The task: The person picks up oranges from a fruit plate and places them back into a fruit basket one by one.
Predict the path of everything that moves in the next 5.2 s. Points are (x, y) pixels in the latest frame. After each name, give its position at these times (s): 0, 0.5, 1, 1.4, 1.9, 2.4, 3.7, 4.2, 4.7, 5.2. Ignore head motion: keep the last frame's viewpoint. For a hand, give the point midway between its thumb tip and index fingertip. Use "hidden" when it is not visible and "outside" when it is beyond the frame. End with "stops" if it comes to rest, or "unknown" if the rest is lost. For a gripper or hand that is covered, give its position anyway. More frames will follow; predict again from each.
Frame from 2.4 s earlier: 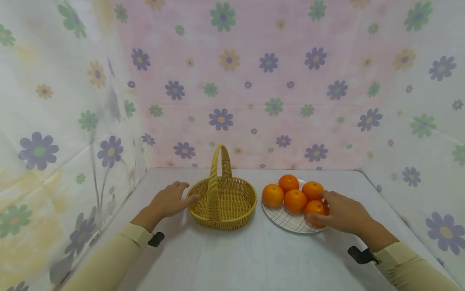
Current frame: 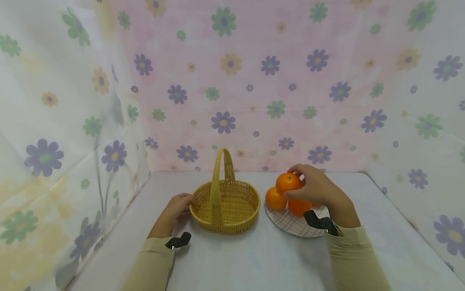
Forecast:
orange: (288, 185) (273, 184) (259, 189) (249, 196) (239, 202) (235, 207) (233, 210) stops
right hand: (281, 185) (266, 183) (251, 188) (241, 196) (232, 202) (229, 206) (226, 210) stops

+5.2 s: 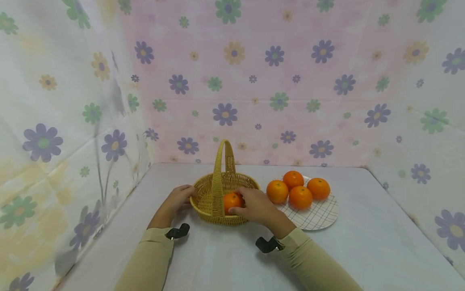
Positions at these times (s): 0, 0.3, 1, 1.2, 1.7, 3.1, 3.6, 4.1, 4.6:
right hand: (227, 202) (227, 202) (227, 201) (227, 200) (236, 193) (268, 183) (271, 184) (270, 187) (270, 189)

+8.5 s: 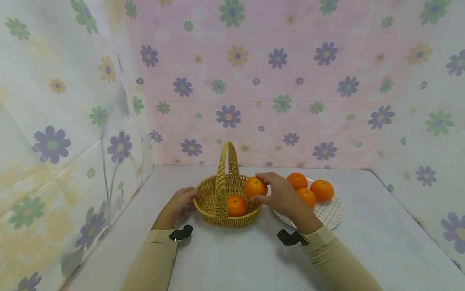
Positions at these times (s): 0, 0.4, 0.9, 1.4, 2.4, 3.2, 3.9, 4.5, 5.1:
orange: (255, 189) (252, 192) (249, 197) (248, 199) (243, 204) (241, 206) stops
right hand: (249, 186) (246, 191) (243, 196) (240, 198) (238, 201) stops

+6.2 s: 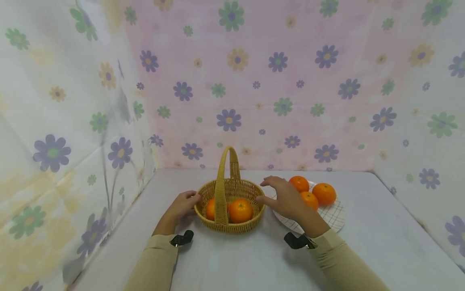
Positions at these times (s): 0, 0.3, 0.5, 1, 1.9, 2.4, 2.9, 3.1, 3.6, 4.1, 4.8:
orange: (324, 194) (324, 194) (324, 194) (324, 194) (324, 195) (324, 195) (325, 190) (324, 187) (320, 183) (313, 182) (290, 177)
right hand: (255, 192) (278, 182) (296, 180) (317, 184) (319, 192) (320, 192) (321, 187) (321, 184) (316, 179) (309, 177) (286, 173)

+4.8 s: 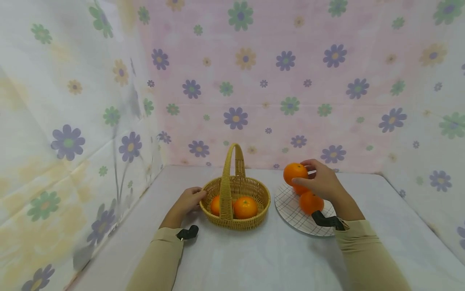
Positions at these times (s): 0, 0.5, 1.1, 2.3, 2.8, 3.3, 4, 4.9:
orange: (296, 175) (278, 173) (265, 180) (257, 189) (256, 191) (255, 194) stops
right hand: (292, 172) (273, 171) (261, 178) (251, 188) (250, 190) (250, 192) stops

